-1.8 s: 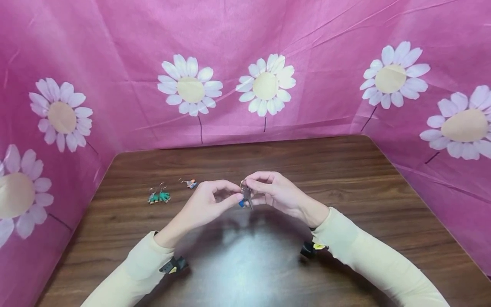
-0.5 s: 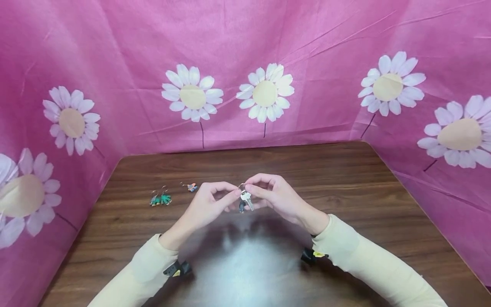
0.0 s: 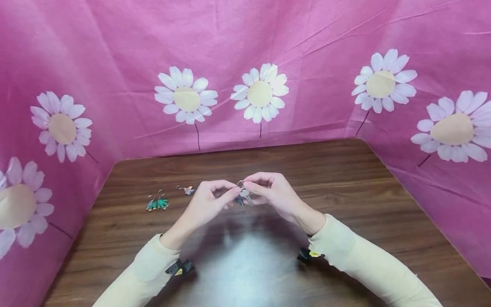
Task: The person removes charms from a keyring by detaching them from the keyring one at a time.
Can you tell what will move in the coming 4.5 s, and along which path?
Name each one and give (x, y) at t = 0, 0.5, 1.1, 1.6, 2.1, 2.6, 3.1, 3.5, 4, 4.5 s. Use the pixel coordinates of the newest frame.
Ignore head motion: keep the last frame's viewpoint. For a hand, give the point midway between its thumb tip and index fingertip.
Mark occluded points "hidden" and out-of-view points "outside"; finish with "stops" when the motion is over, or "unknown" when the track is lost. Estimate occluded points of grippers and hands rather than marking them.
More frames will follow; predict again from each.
keyring with silver key: (245, 193) (242, 188) (246, 187) (243, 189) (245, 190) (243, 194) (238, 199) (240, 201) (239, 197) (243, 204)
blue charm: (239, 200) (238, 200) (243, 199) (238, 197) (241, 199) (240, 202) (233, 206) (236, 209) (235, 204) (237, 211)
right hand: (247, 186) (245, 184) (250, 183) (249, 181) (248, 181) (247, 183) (243, 193) (244, 195) (245, 195) (246, 199)

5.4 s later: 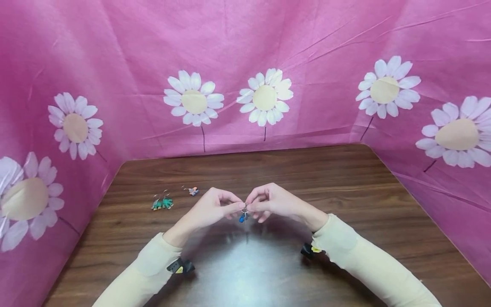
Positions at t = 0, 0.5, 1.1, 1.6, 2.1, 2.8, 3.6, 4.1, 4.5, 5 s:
keyring with silver key: (246, 211) (246, 208) (246, 205) (247, 203) (249, 203) (246, 204) (248, 206) (246, 208) (248, 202) (253, 196)
blue charm: (242, 218) (242, 211) (241, 209) (243, 208) (244, 207) (240, 210) (240, 211) (237, 215) (239, 213) (240, 207)
left hand: (249, 209) (248, 205) (247, 203) (249, 203) (249, 201) (245, 203) (246, 203) (245, 201) stops
right hand: (251, 210) (250, 203) (250, 201) (251, 200) (254, 198) (252, 200) (251, 202) (251, 202) (255, 197) (259, 190)

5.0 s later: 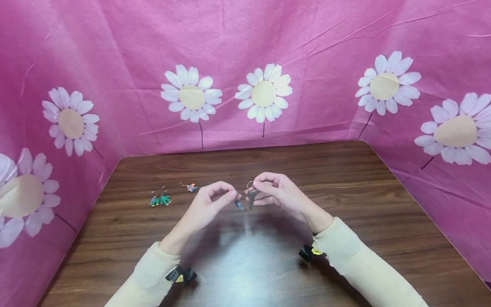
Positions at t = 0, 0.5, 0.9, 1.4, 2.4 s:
keyring with silver key: (252, 194) (271, 193) (282, 188) (284, 184) hidden
blue charm: (239, 205) (224, 211) (219, 200) (215, 184) hidden
left hand: (241, 196) (230, 195) (221, 185) (217, 173) unknown
right hand: (257, 187) (273, 187) (285, 183) (288, 178) unknown

